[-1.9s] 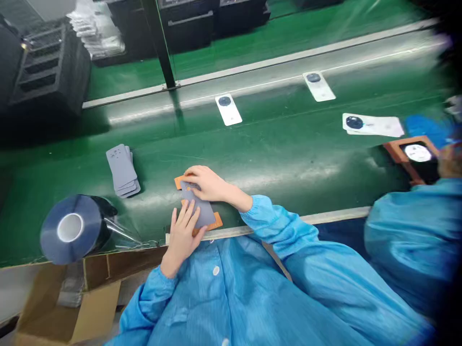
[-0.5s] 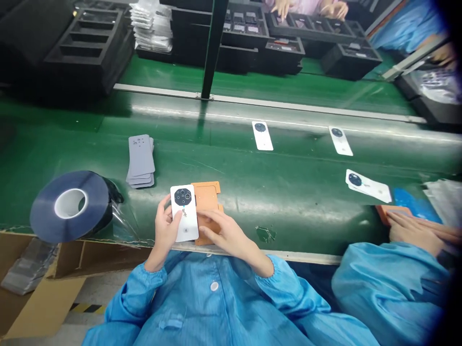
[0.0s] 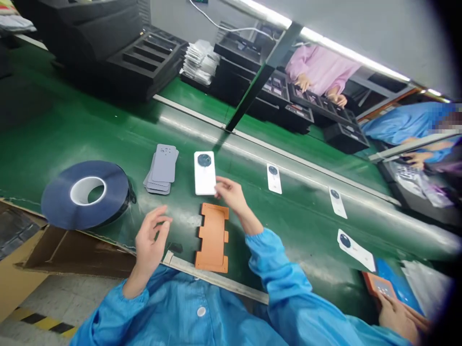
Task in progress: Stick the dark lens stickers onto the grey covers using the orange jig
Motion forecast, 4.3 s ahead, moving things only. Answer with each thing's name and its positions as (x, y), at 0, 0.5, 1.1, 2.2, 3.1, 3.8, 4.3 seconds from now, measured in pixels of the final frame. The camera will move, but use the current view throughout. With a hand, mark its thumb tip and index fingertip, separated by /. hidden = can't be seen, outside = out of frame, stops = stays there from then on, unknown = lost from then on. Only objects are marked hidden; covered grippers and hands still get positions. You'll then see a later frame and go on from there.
grey and white phone back cover: (205, 173) (218, 153) stops
blue roll of lens sticker film: (87, 193) (87, 193) (90, 193) (66, 169) (63, 163) stops
dark round lens sticker: hidden hidden hidden (156, 213) (214, 224) (218, 218) (218, 218)
left hand: (166, 221)/(162, 209) (124, 229)/(127, 225) (142, 205)/(140, 198) (153, 219)/(155, 217) (205, 219)/(201, 223) (203, 229)/(212, 220) (203, 229)/(212, 220)

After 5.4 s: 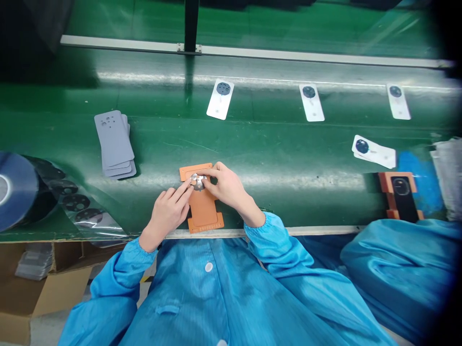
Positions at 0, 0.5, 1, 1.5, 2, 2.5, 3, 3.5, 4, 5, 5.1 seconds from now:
grey and white phone back cover: (114, 138) (114, 138) (114, 138) (114, 138) (114, 138) (105, 142) (198, 192) (202, 205) (199, 205) (202, 192) (205, 192)
left hand: (185, 201)/(196, 187) (186, 202)/(196, 188) (185, 203)/(194, 188) (184, 204)/(191, 191) (151, 183)/(148, 180) (95, 161)/(90, 160) (184, 208)/(174, 190) (203, 232)/(201, 210) (201, 230)/(202, 211) (206, 222)/(203, 197) (198, 209)/(194, 191)
right hand: (204, 178)/(197, 174) (205, 179)/(198, 173) (220, 177)/(213, 171) (218, 187)/(210, 180) (220, 189)/(212, 184) (223, 189)/(215, 184) (211, 183)/(207, 158) (201, 188)/(189, 172) (195, 193)/(187, 176) (207, 195)/(211, 173) (205, 197)/(207, 174)

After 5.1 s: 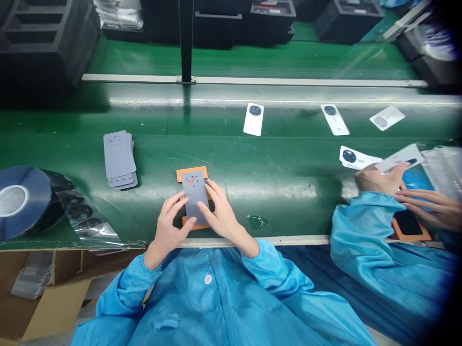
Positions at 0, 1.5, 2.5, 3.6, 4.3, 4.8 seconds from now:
grey and white phone back cover: (196, 198) hidden (239, 117) stops
blue roll of lens sticker film: (13, 201) (13, 207) (7, 210) (10, 204) stops
dark round lens sticker: hidden hidden (111, 205) (141, 207) (188, 195) (191, 183)
left hand: (192, 216)/(189, 199) (102, 220)/(105, 215) (114, 210)/(113, 205) (130, 208)/(134, 206) (182, 193)/(185, 193) (181, 198)/(183, 189)

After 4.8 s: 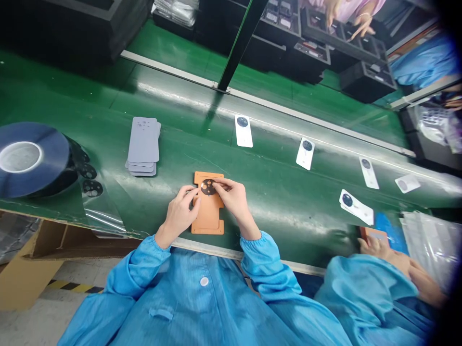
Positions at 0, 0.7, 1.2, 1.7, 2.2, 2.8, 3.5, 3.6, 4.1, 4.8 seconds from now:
grey and white phone back cover: (143, 140) (143, 140) (143, 140) (143, 140) (143, 140) (135, 140) (217, 202) (217, 204) (212, 204) (211, 204)
left hand: (197, 199)/(200, 190) (200, 201)/(203, 189) (199, 200)/(205, 192) (198, 201)/(205, 191) (178, 187)/(177, 182) (123, 153)/(118, 150) (204, 221)/(199, 209) (208, 228)/(208, 210) (205, 231)/(210, 216) (205, 231)/(210, 216)
right hand: (214, 184)/(212, 181) (214, 183)/(209, 180) (215, 184)/(210, 180) (219, 185)/(216, 181) (230, 189)/(224, 185) (230, 190)/(224, 186) (222, 190)/(220, 171) (222, 191)/(219, 173) (218, 191)/(214, 176) (197, 207)/(198, 185)

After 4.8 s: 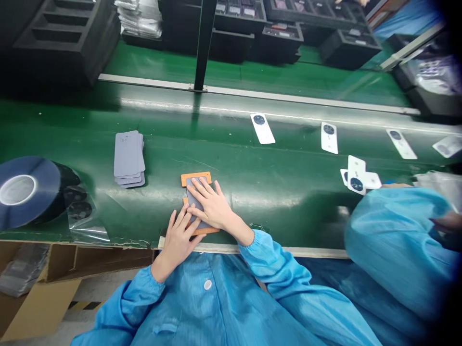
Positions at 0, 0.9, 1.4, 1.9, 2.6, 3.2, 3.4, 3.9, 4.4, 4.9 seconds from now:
grey and white phone back cover: (200, 203) (182, 204) (188, 135) (199, 130) (213, 123) stops
blue roll of lens sticker film: (19, 191) (19, 191) (19, 191) (19, 191) (19, 198) (20, 201) (25, 202) (41, 202) stops
dark round lens sticker: hidden (180, 188) (186, 123) (196, 119) (208, 115) stops
dark round lens sticker: hidden hidden hidden hidden (103, 198) (113, 204) (125, 207) (139, 209) (200, 189) (197, 187)
left hand: (201, 231)/(203, 215) (175, 205)/(173, 203) (113, 210)/(114, 211) (71, 228)/(80, 223) (108, 202)/(103, 196) (115, 206)/(115, 201) (124, 214)/(128, 212) (125, 211)/(129, 213) (188, 201)/(187, 190) (194, 205)/(191, 189)
right hand: (189, 208)/(187, 187) (192, 214)/(188, 200) (191, 146)/(192, 139) unknown

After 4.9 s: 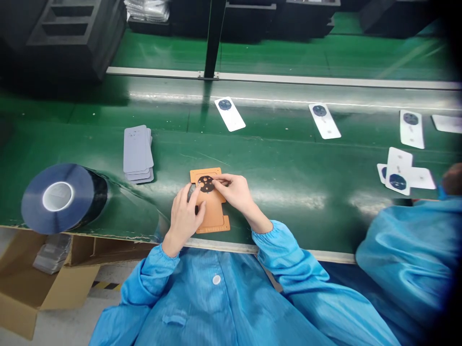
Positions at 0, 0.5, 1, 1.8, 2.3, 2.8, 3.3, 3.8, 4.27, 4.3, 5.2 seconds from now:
grey and white phone back cover: (136, 149) (136, 149) (136, 149) (136, 149) (136, 149) (136, 149) (211, 193) (209, 200) (210, 199) (209, 200) (193, 204)
dark round lens sticker: (206, 184) (207, 184) (207, 183) (207, 184) (207, 183) (207, 183) hidden hidden hidden hidden (190, 187)
left hand: (202, 202)/(200, 186) (202, 202)/(201, 185) (203, 203)/(205, 185) (202, 205)/(204, 189) (133, 162)/(117, 159) (126, 166)/(119, 161) (208, 219)/(202, 201) (210, 230)/(215, 215) (210, 231)/(214, 215) (210, 231)/(214, 215) (191, 208)/(187, 192)
right hand: (214, 182)/(210, 179) (215, 182)/(211, 179) (215, 181)/(208, 177) (218, 180)/(213, 176) (226, 180)/(219, 176) (227, 179)/(220, 177) (221, 187)/(216, 162) (220, 190)/(212, 171) (199, 205)/(197, 180) (198, 206)/(197, 180) (202, 219)/(193, 203)

